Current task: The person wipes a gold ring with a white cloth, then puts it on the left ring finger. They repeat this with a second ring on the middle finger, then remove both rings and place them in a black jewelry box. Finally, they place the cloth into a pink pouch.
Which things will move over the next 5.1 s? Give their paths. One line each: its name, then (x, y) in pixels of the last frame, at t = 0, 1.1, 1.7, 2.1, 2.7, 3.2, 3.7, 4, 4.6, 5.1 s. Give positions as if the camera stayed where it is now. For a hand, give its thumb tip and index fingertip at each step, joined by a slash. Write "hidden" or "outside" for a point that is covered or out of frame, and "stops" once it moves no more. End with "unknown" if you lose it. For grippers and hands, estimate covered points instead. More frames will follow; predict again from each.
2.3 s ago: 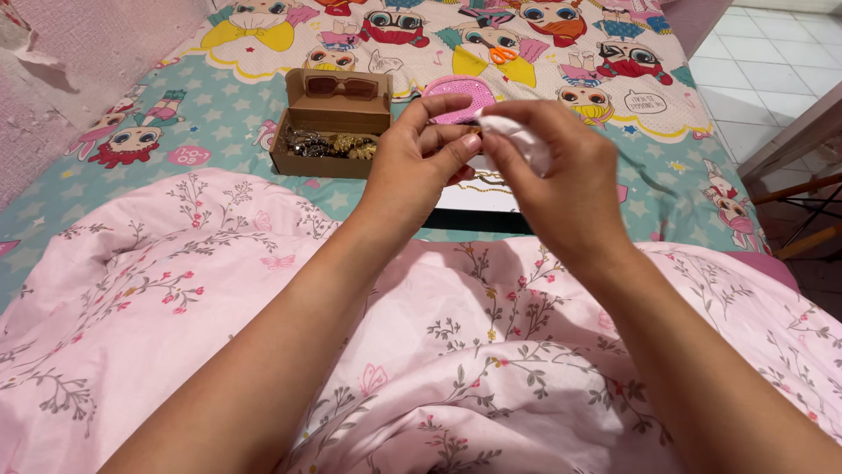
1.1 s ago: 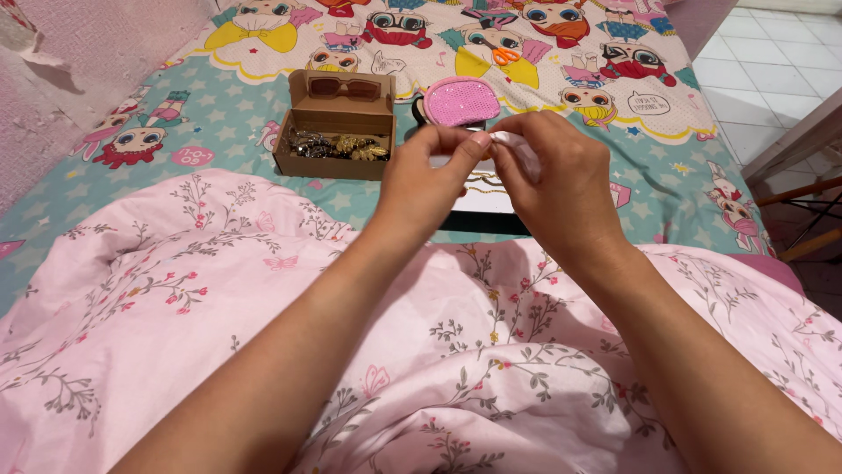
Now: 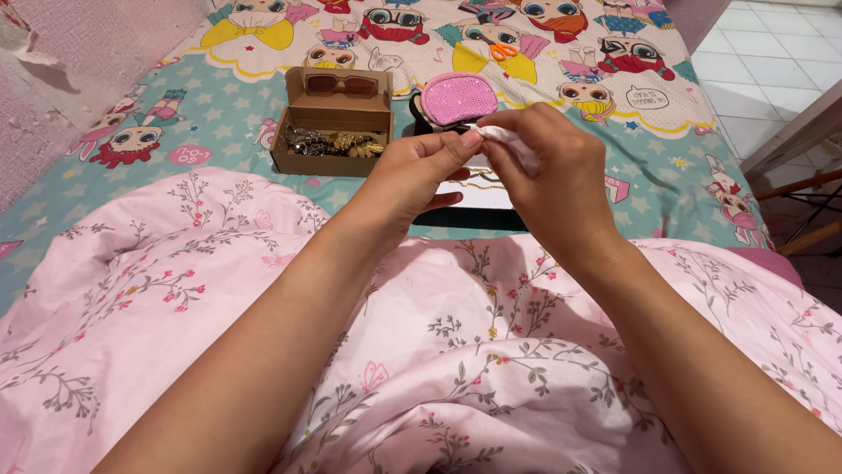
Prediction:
wide ribbed gold ring: hidden (487, 127) (471, 118) (472, 119) (470, 116) (464, 115) (473, 119) (462, 117) (460, 126) (465, 130)
white cloth: (514, 145) (525, 142) (523, 165) (523, 150) (520, 160) (519, 155) (529, 139) (530, 132) (519, 165) (520, 164)
left hand: (474, 134)/(483, 156) (479, 137)/(488, 150) (462, 125)/(471, 129) (461, 127)/(473, 125) (459, 125)/(472, 121) (453, 125)/(472, 123) (457, 122)/(486, 137) (446, 119)/(474, 131) (450, 124)/(471, 148) (454, 129)/(473, 149)
right hand: (486, 143)/(490, 125) (494, 135)/(495, 111) (496, 162)/(490, 135) (496, 145)/(494, 116) (491, 156)/(487, 129) (493, 150)/(488, 125) (494, 127)/(495, 109) (498, 129)/(494, 103) (486, 159)/(478, 139) (489, 159)/(486, 138)

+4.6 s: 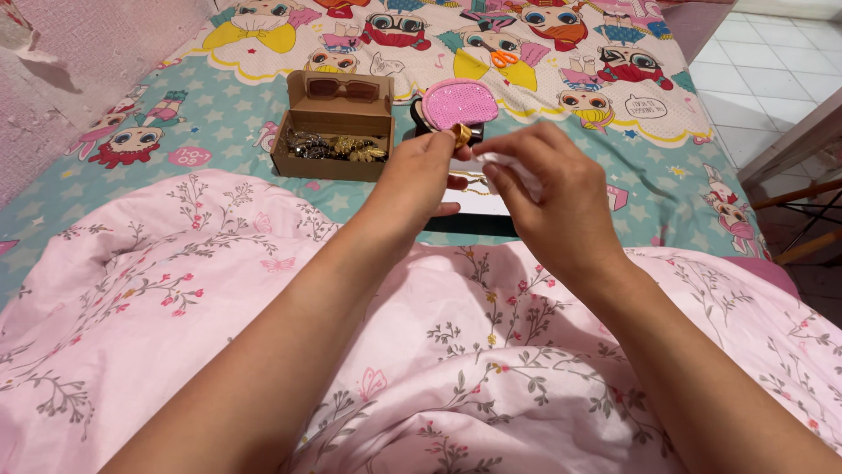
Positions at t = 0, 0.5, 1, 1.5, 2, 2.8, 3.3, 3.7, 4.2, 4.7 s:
wide ribbed gold ring: (460, 134) (465, 139) (468, 138) (477, 149) (480, 152) (486, 157) (470, 150) (476, 132) (485, 141) (484, 142)
white cloth: (518, 175) (520, 174) (522, 169) (511, 167) (516, 167) (520, 203) (505, 160) (512, 172) (511, 189) (511, 152)
left hand: (450, 133)/(471, 156) (454, 138)/(473, 158) (457, 135)/(477, 157) (474, 141)/(473, 148) (477, 148)/(483, 167) (482, 175)/(467, 153) (462, 139)/(474, 167) (470, 140)/(471, 140) (481, 156)/(474, 129) (480, 136)/(472, 133)
right hand: (486, 169)/(478, 149) (489, 169)/(486, 148) (490, 161)/(489, 140) (483, 163)/(491, 147) (480, 165)/(491, 148) (500, 158)/(483, 175) (478, 158)/(477, 144) (488, 148)/(481, 147) (496, 137)/(480, 160) (485, 140)/(488, 137)

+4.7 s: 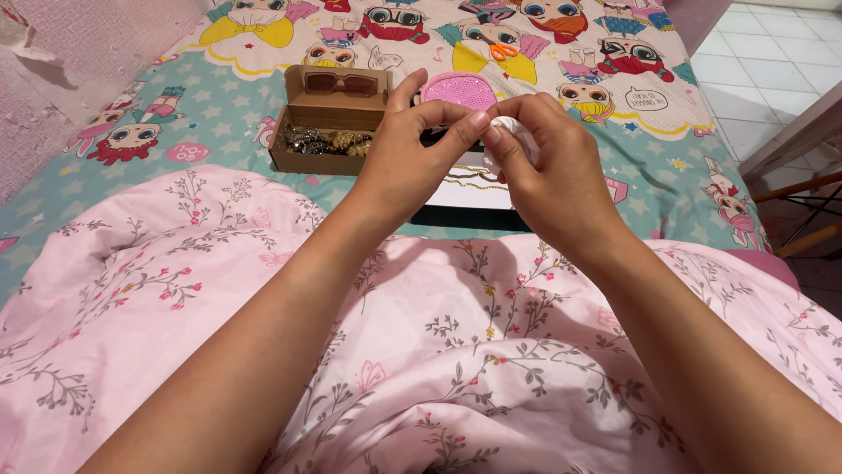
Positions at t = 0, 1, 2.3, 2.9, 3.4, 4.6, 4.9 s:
white cloth: (512, 141) (516, 153) (517, 171) (516, 172) (518, 164) (515, 174) (518, 179)
left hand: (480, 125)/(472, 123) (468, 128)/(473, 139) (471, 144)/(471, 150) (482, 156)/(470, 140) (479, 138)/(472, 143) (476, 151)/(470, 155) (489, 165)/(470, 147)
right hand: (485, 128)/(489, 126) (481, 144)/(481, 138) (484, 155)/(482, 155) (491, 152)/(480, 159) (490, 141)/(479, 147) (486, 155)/(480, 160) (492, 151)/(480, 165)

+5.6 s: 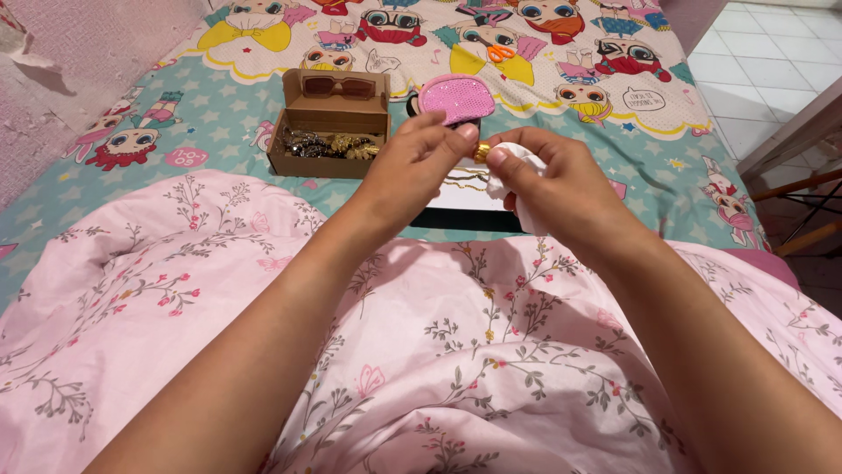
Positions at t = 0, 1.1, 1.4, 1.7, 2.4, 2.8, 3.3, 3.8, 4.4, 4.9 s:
wide ribbed gold ring: (483, 151) (483, 149) (483, 148) (475, 153) (467, 143) (472, 144) (485, 130) (481, 136) (485, 139) hidden
white cloth: (521, 175) (514, 177) (525, 182) (522, 152) (522, 168) (521, 152) (529, 160) (526, 149) (524, 176) (517, 165)
left hand: (470, 134)/(476, 145) (481, 150)/(467, 157) (490, 158)/(472, 146) (484, 167)/(466, 152) (471, 158)/(462, 131) (475, 158)/(467, 135) (482, 142)/(486, 122) (482, 151)/(478, 124) (489, 156)/(488, 123) (468, 142)/(468, 153)
right hand: (491, 152)/(482, 155) (486, 155)/(475, 161) (503, 150)/(488, 167) (493, 157)/(496, 141) (498, 167)/(495, 152) (495, 153)/(490, 134) (497, 143)/(495, 140) (491, 140)/(501, 136) (498, 141)/(490, 152) (480, 162)/(487, 159)

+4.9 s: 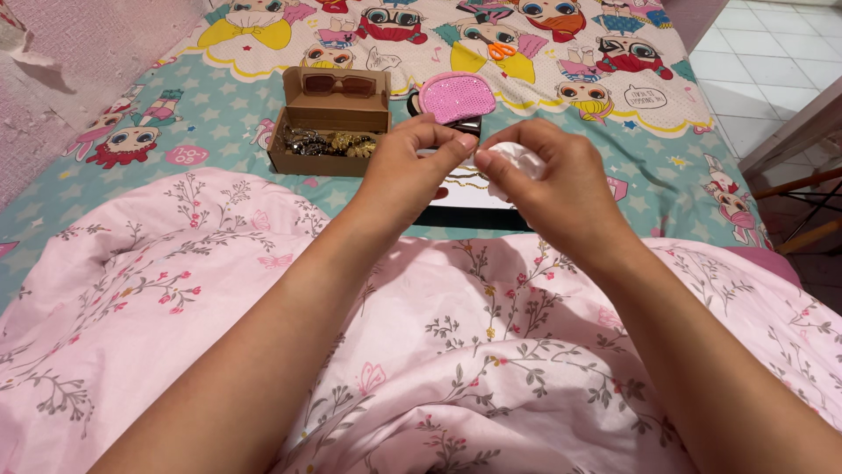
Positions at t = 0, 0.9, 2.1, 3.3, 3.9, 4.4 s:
wide ribbed gold ring: hidden hidden (487, 145) (482, 142) (471, 161) (473, 156)
white cloth: (517, 163) (515, 148) (520, 168) (542, 159) (510, 162) (515, 158)
left hand: (468, 140)/(468, 151) (479, 156)/(476, 150) (476, 145)/(486, 150) (476, 137)/(479, 154) (465, 148)/(471, 162) (465, 145)/(472, 162)
right hand: (480, 160)/(487, 156) (490, 149)/(489, 131) (493, 148)/(488, 149) (509, 135)/(511, 132) (485, 160)/(483, 142) (496, 158)/(492, 134)

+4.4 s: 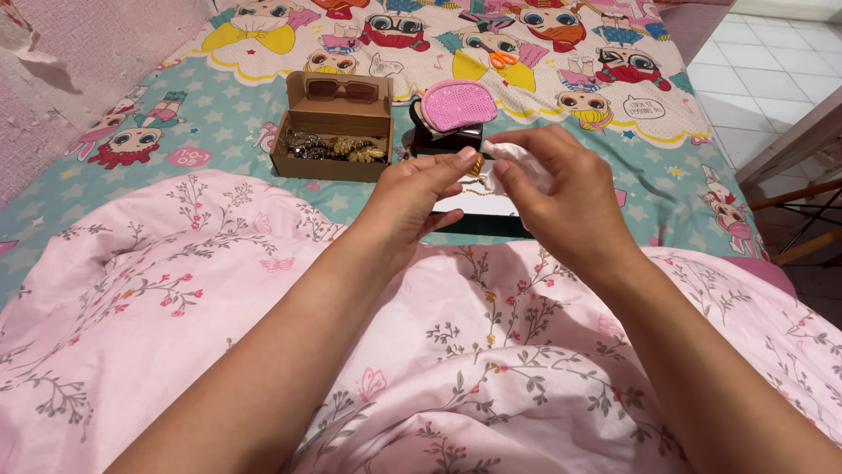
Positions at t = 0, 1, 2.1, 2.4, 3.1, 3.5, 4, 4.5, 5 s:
wide ribbed gold ring: (475, 165) (486, 163) (478, 170) (476, 166) (492, 162) (530, 126) (519, 146) (481, 175) (484, 171)
white cloth: (517, 167) (511, 188) (522, 180) (523, 188) (517, 195) (549, 166) (558, 169) (573, 167) (541, 202)
left hand: (467, 153)/(474, 169) (472, 157)/(487, 173) (468, 164)/(479, 172) (466, 154)/(475, 171) (473, 163)/(487, 172) (457, 210)/(494, 166) (454, 243)/(499, 219) (459, 247)/(496, 219) (457, 240)/(497, 207)
right hand: (498, 167)/(495, 143) (482, 178)/(491, 160) (496, 168)/(504, 164) (496, 173)/(497, 161) (484, 179)/(486, 165) (523, 139)/(516, 128) (517, 161)/(507, 150) (540, 149)/(522, 150) (504, 154)/(493, 181)

